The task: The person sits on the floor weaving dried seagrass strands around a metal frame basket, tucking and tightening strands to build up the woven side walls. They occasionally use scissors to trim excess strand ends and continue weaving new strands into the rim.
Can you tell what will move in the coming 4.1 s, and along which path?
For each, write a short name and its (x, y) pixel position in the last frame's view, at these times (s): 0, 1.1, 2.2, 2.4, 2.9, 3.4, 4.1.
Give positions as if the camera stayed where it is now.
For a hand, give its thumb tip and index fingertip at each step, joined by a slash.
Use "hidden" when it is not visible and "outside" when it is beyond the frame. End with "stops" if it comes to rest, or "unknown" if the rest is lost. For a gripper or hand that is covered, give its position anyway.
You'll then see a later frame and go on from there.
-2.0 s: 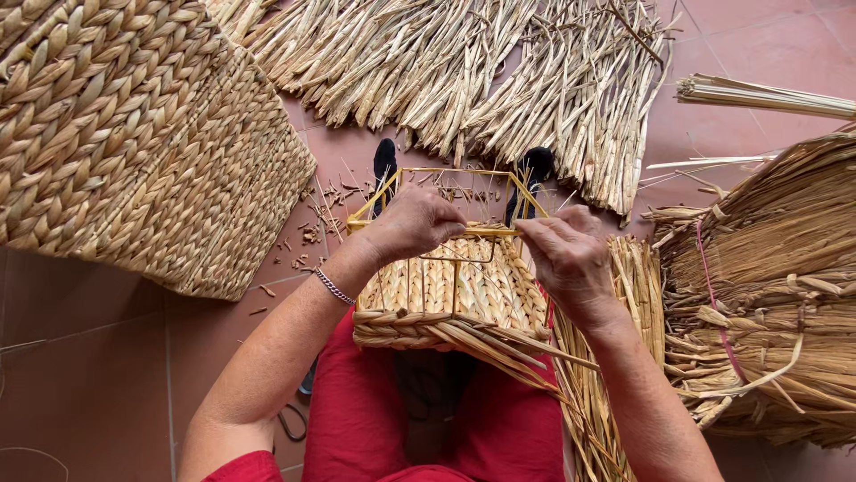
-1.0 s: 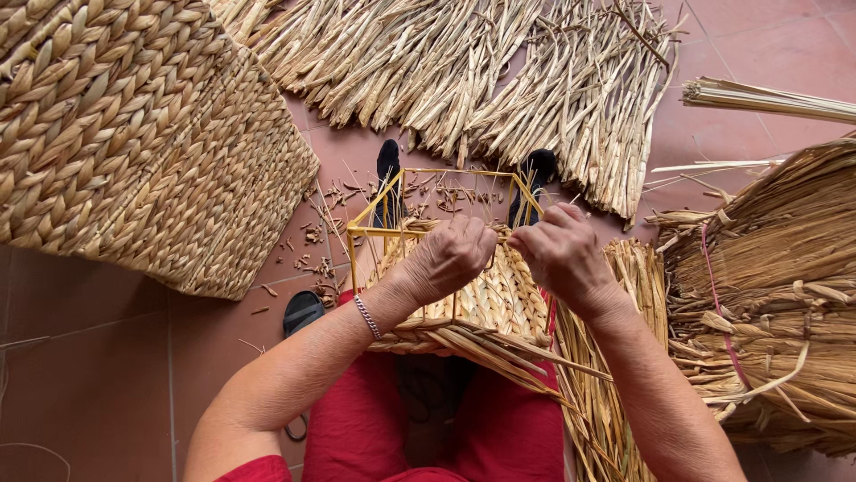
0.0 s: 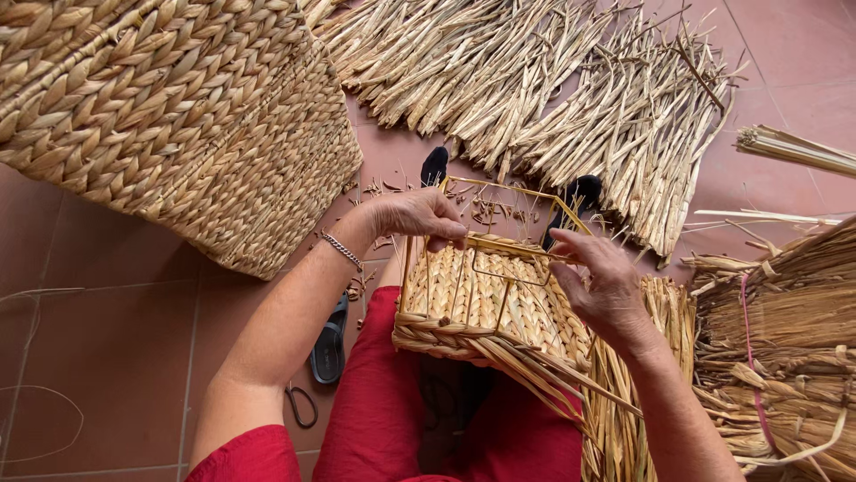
left hand: (463, 236)/(459, 248) (477, 243)/(473, 245) (499, 290)/(500, 286) (505, 290)/(501, 285) (515, 292)/(509, 286) (503, 297)/(490, 296) (505, 291)/(493, 289)
right hand: (553, 265)/(551, 246) (492, 242)/(495, 253) (506, 307)/(517, 289) (504, 305)/(509, 287) (537, 318)/(545, 313) (618, 322)/(615, 324) (610, 294)/(612, 296)

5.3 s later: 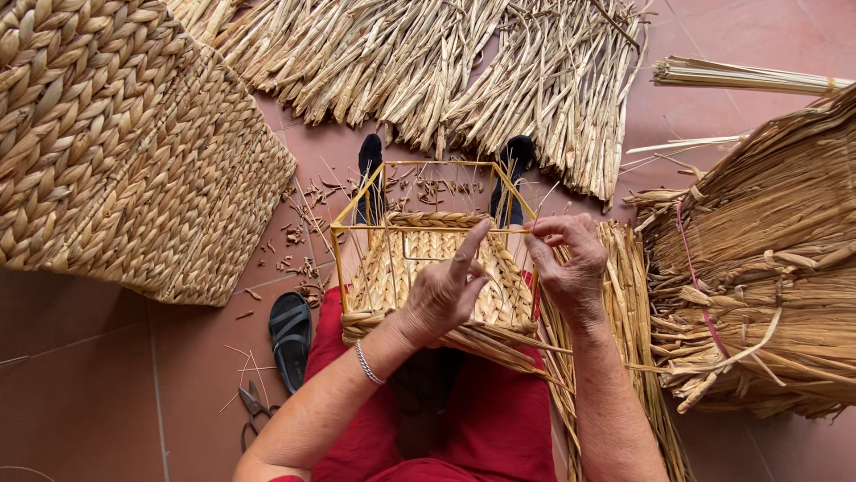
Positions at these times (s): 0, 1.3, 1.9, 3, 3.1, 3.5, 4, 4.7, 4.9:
left hand: (487, 276)/(482, 222) (450, 297)/(442, 292) (450, 298)/(444, 296) (442, 302)/(446, 289) (455, 303)/(464, 287) (455, 331)/(472, 306) (482, 323)/(475, 319) (464, 315)/(461, 309) (459, 326)/(462, 310)
right hand: (532, 232)/(535, 235) (470, 298)/(471, 287) (470, 279)/(471, 273) (484, 354)/(487, 344) (486, 356)/(490, 344) (502, 315)/(506, 301) (506, 319)/(506, 318) (519, 337)/(530, 342) (596, 310)/(593, 323)

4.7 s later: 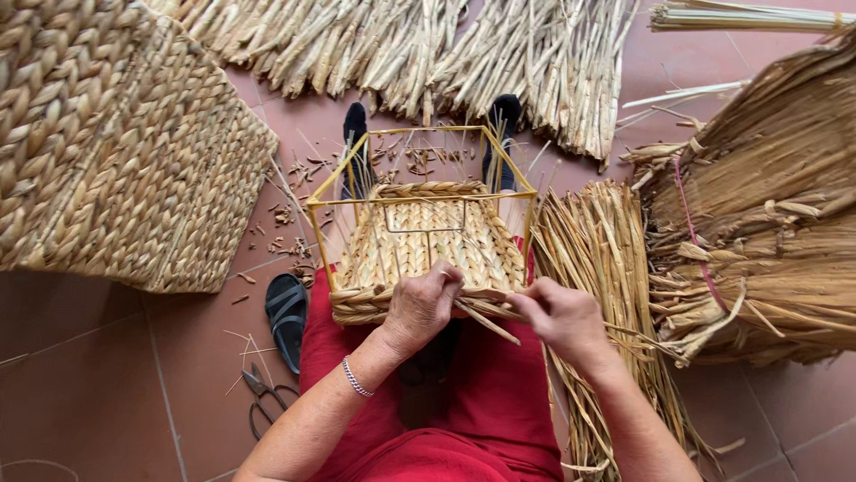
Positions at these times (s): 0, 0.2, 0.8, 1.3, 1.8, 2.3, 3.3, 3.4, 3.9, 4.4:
long dried seagrass strand: hidden hidden hidden (601, 329) (605, 309) (605, 300) (563, 328) (566, 332) (570, 323) (650, 355)
left hand: (458, 281)/(455, 275) (454, 293)/(456, 276) (452, 296)/(453, 284) (453, 298)/(452, 286) (447, 296)/(448, 283) (453, 288)/(453, 279) (458, 271)/(459, 248) (462, 274)/(455, 229) (486, 274)/(480, 272) (481, 271)/(480, 272)
right hand: (515, 299)/(526, 304) (592, 268)/(589, 281) (536, 250)/(531, 243) (542, 257)/(538, 255) (555, 232)/(559, 227) (549, 264)/(551, 262) (505, 296)/(509, 289) (508, 298)/(512, 292) (493, 320)/(503, 310) (507, 311)/(514, 292)

